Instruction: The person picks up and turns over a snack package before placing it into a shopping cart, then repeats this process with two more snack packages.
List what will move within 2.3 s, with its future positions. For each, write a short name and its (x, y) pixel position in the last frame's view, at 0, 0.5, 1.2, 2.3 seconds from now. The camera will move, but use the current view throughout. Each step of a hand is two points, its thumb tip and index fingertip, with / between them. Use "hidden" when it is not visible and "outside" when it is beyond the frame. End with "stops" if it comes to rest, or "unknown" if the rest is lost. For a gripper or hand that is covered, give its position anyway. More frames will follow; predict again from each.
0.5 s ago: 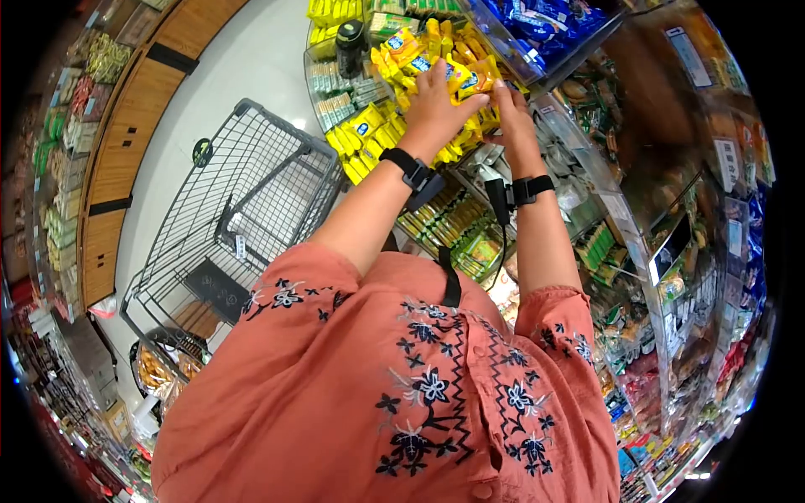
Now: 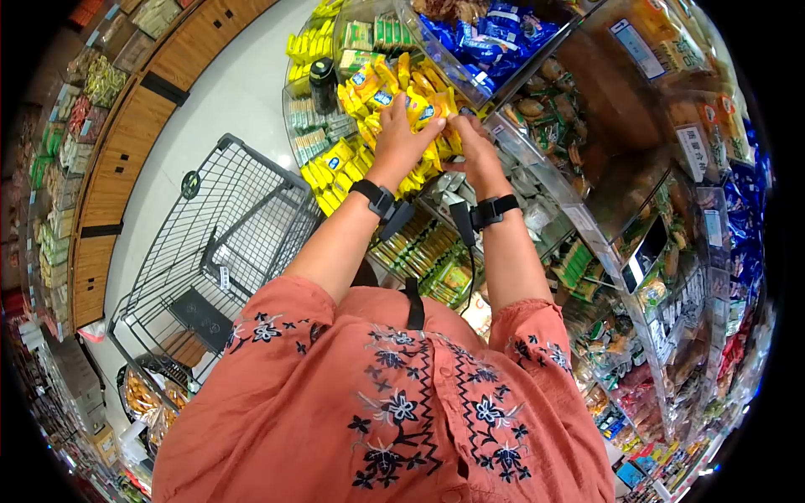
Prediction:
bunch of yellow snack packages: (426, 118) (421, 122) (259, 159) (276, 191)
left hand: (442, 123)/(399, 95) (432, 121)/(394, 98) (264, 162)/(246, 151) (273, 190)/(285, 195)
right hand: (453, 115)/(451, 116) (445, 117)/(453, 114) (272, 155)/(281, 144) (271, 192)/(284, 190)

